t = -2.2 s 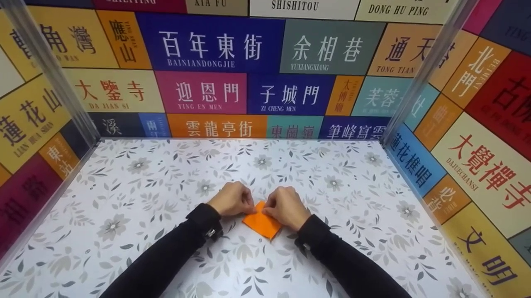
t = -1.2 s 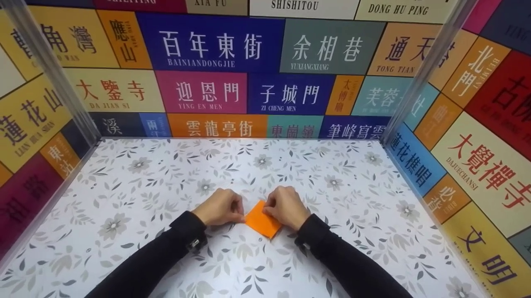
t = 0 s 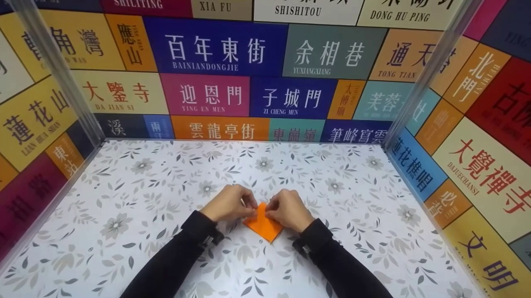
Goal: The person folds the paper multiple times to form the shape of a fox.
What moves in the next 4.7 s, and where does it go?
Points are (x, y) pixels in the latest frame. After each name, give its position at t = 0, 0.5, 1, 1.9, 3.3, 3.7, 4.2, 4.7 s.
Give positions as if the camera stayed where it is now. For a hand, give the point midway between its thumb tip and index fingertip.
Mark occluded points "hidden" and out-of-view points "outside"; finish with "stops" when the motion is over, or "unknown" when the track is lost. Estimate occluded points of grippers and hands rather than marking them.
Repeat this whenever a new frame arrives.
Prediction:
orange folded origami paper: (264, 223) (265, 221) (267, 220) (267, 222) (269, 218) (266, 210) (266, 194) (267, 193)
left hand: (261, 208) (264, 206) (264, 206) (262, 213) (262, 206) (262, 195) (263, 184) (261, 183)
right hand: (271, 208) (274, 207) (277, 206) (277, 207) (278, 202) (279, 196) (279, 185) (281, 184)

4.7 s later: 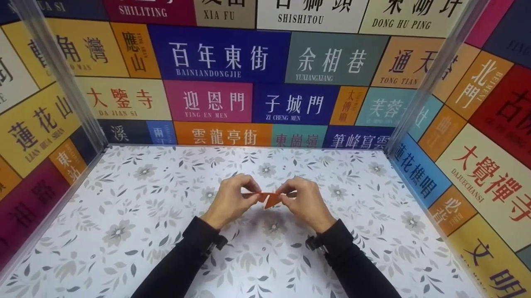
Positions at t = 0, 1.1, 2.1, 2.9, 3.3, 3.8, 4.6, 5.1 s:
orange folded origami paper: (270, 199) (268, 209) (266, 212) stops
left hand: (264, 190) (263, 208) (262, 208) (258, 208) (259, 214) (260, 215) (259, 210) (256, 203)
right hand: (284, 191) (285, 201) (283, 205) (280, 208) (278, 214) (278, 215) (283, 210) (284, 204)

